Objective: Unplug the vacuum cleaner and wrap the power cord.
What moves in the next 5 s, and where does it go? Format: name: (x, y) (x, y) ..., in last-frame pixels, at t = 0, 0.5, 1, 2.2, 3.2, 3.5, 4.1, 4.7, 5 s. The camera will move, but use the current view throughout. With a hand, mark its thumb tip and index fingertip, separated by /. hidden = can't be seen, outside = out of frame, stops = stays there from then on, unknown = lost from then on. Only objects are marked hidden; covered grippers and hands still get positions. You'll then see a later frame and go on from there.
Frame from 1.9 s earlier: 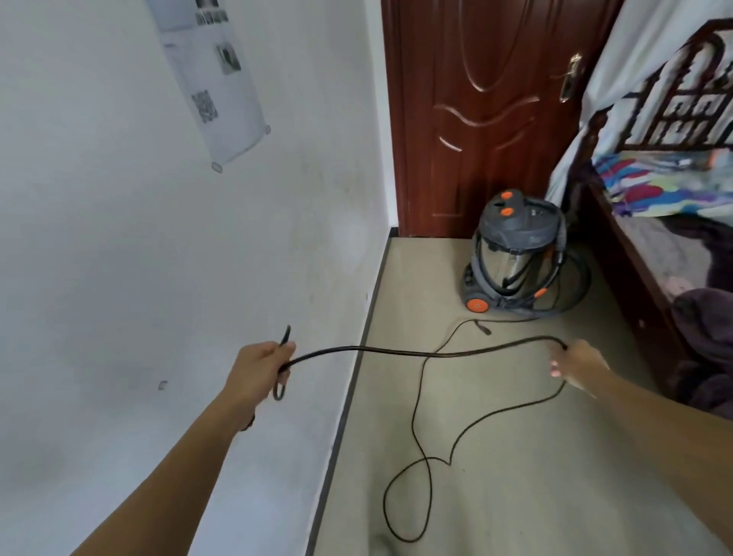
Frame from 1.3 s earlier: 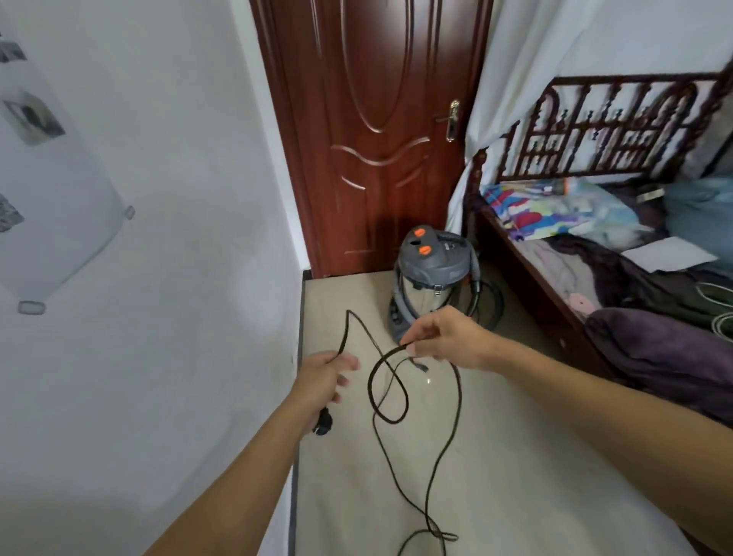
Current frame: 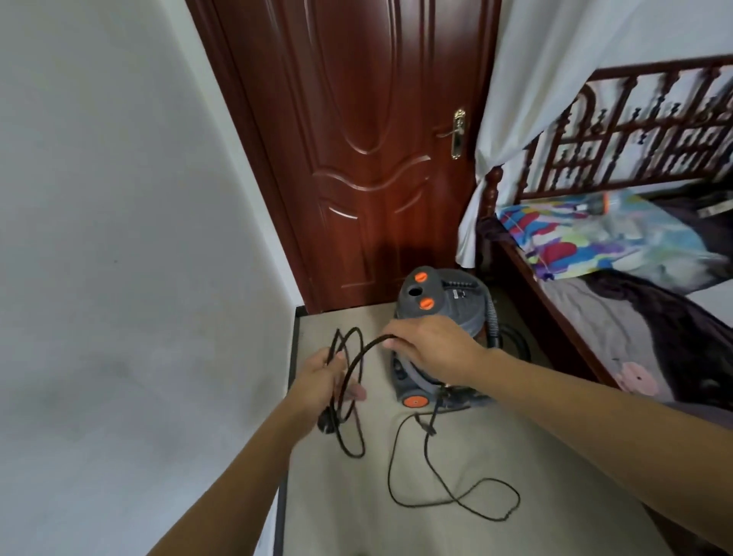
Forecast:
black power cord: (353, 384) (306, 298) (352, 261) (356, 206) (391, 191) (404, 191) (438, 212) (450, 197) (448, 185)
left hand: (343, 353)/(348, 367) (276, 281)/(275, 294) (333, 228)/(341, 235) (362, 176)/(367, 181) (382, 159)/(381, 167) (395, 165)/(398, 171) (433, 141)/(420, 148) (453, 155)/(435, 159) (445, 123)/(431, 139)
right hand: (386, 344)/(387, 342) (503, 291)/(509, 312) (375, 233)/(374, 231) (394, 196)/(390, 198) (497, 182)/(496, 197) (431, 176)/(429, 178) (501, 292)/(503, 300) (515, 229)/(508, 234) (464, 200)/(466, 213)

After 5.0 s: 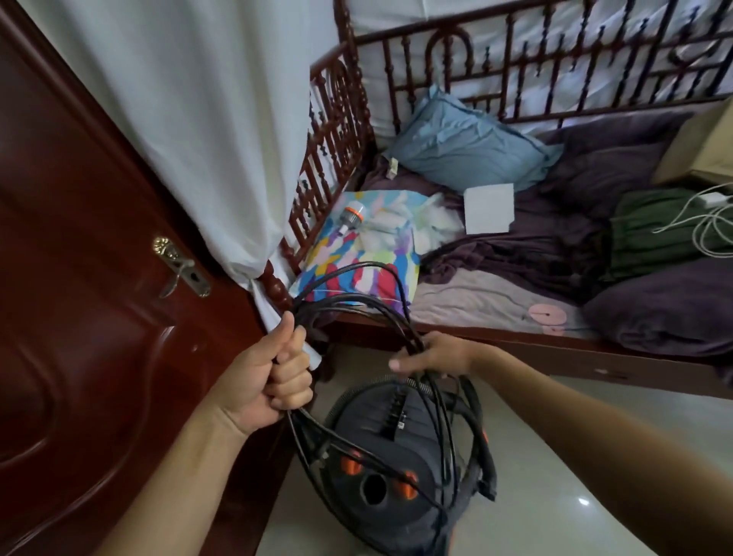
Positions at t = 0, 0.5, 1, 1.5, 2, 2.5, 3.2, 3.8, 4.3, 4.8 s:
black power cord: (378, 384) (343, 440) (381, 433) (396, 425) (442, 443) (580, 525) outside outside outside outside
gray and orange vacuum cleaner: (399, 461) (399, 461) (399, 461) (388, 463) (426, 470) (535, 543) outside outside outside outside
left hand: (297, 316)/(281, 359) (285, 445)/(278, 441) (339, 433)/(342, 431) (371, 419)/(361, 427) (420, 429)/(405, 432) (563, 499)/(540, 485) outside outside outside outside
right hand: (389, 364)/(395, 371) (383, 411)/(389, 423) (402, 446)/(409, 447) (412, 437)/(422, 444) (462, 461)/(468, 482) outside outside outside outside outside

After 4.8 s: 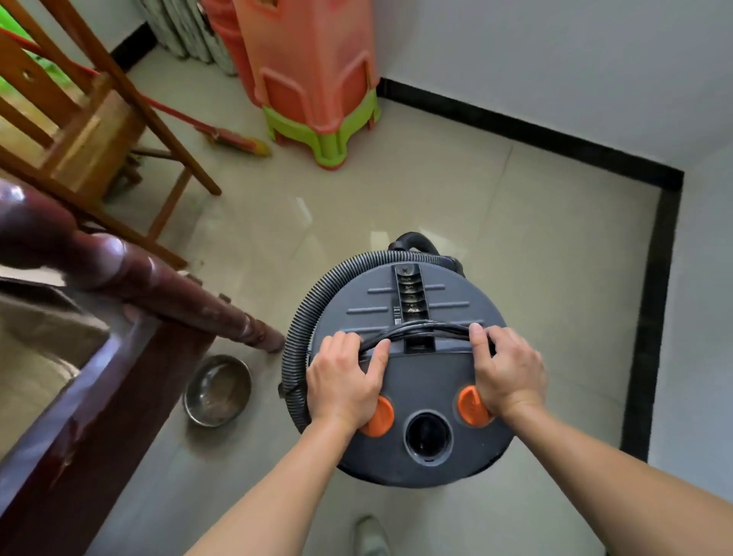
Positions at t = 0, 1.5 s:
black power cord: (418, 330) (187, 104)
gray and orange vacuum cleaner: (410, 365) (198, 119)
left hand: (381, 342)/(360, 362) (153, 126)/(170, 149)
right hand: (477, 325)/(477, 347) (215, 74)/(233, 89)

